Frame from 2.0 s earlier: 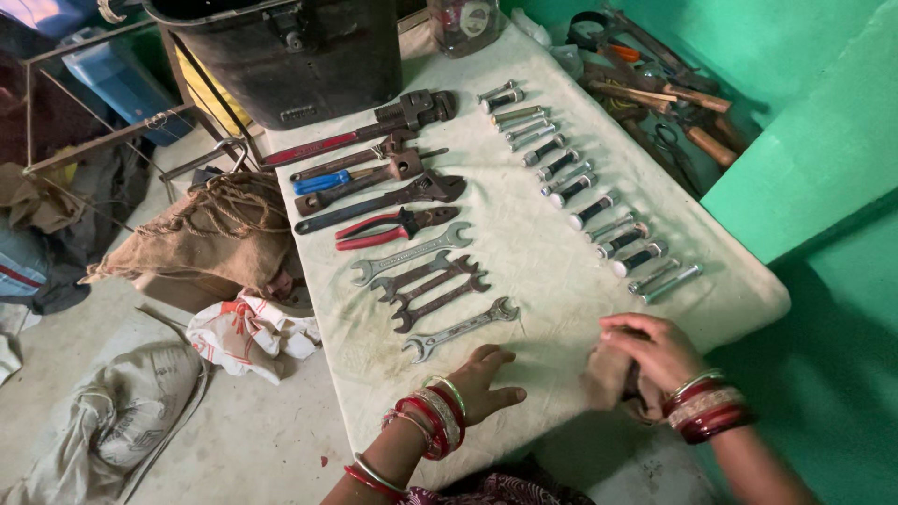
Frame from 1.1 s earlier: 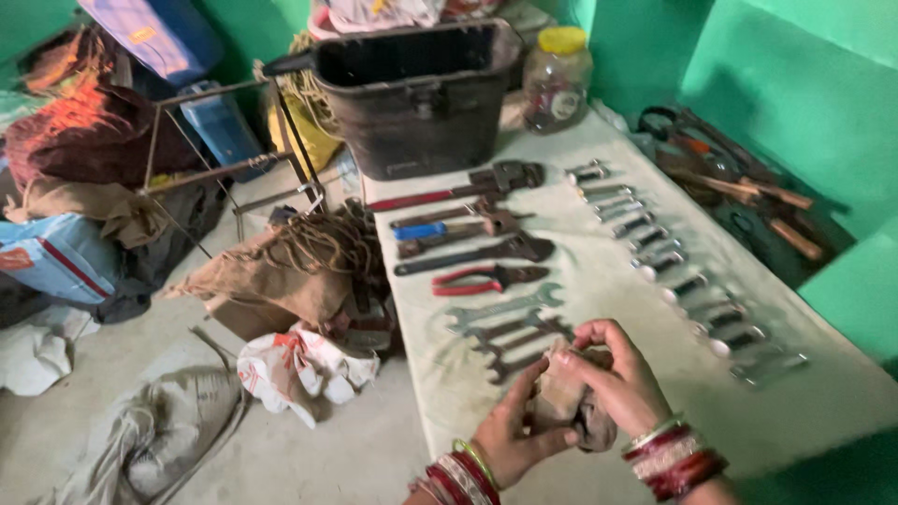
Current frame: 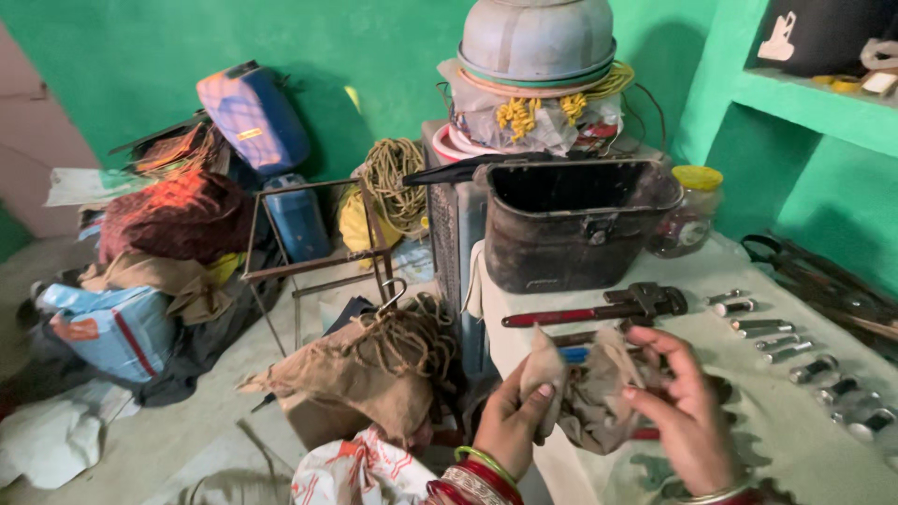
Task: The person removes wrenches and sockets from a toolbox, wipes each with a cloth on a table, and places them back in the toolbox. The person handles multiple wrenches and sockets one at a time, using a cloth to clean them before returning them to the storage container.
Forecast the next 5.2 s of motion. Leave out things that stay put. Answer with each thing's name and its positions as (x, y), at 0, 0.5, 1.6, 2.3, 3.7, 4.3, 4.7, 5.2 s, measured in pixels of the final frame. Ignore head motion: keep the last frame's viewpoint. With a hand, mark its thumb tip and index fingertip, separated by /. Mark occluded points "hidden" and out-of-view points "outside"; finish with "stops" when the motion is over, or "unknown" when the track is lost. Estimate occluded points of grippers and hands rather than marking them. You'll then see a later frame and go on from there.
beige cloth rag: (592, 387) (625, 262) (662, 240) (673, 258) (677, 257) (663, 214) (679, 174) (681, 184)
long silver bolt: hidden hidden hidden hidden hidden hidden (624, 206) (667, 191)
left hand: (548, 384)/(544, 355) (607, 239)/(613, 245) (600, 214)/(596, 217) (610, 275)/(602, 282) (593, 321)/(587, 325) (615, 283)/(609, 288) (619, 203)/(621, 204) (657, 193)/(660, 189)
right hand: (627, 392)/(634, 332) (618, 284)/(616, 222) (665, 252)/(643, 229) (661, 272)/(640, 245) (665, 274)/(645, 239) (662, 230)/(654, 191) (674, 185)/(683, 154) (664, 202)/(677, 172)

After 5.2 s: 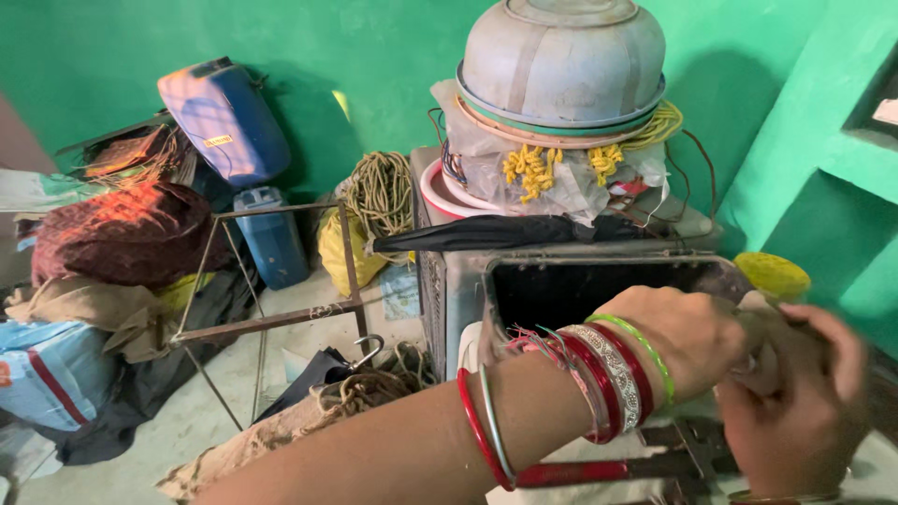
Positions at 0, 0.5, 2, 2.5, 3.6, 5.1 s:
beige cloth rag: (762, 344) outside outside outside outside outside
long silver bolt: (744, 363) outside outside outside outside outside
left hand: (730, 368)/(731, 350) outside outside outside outside outside
right hand: (731, 361)/(757, 326) outside outside outside outside outside

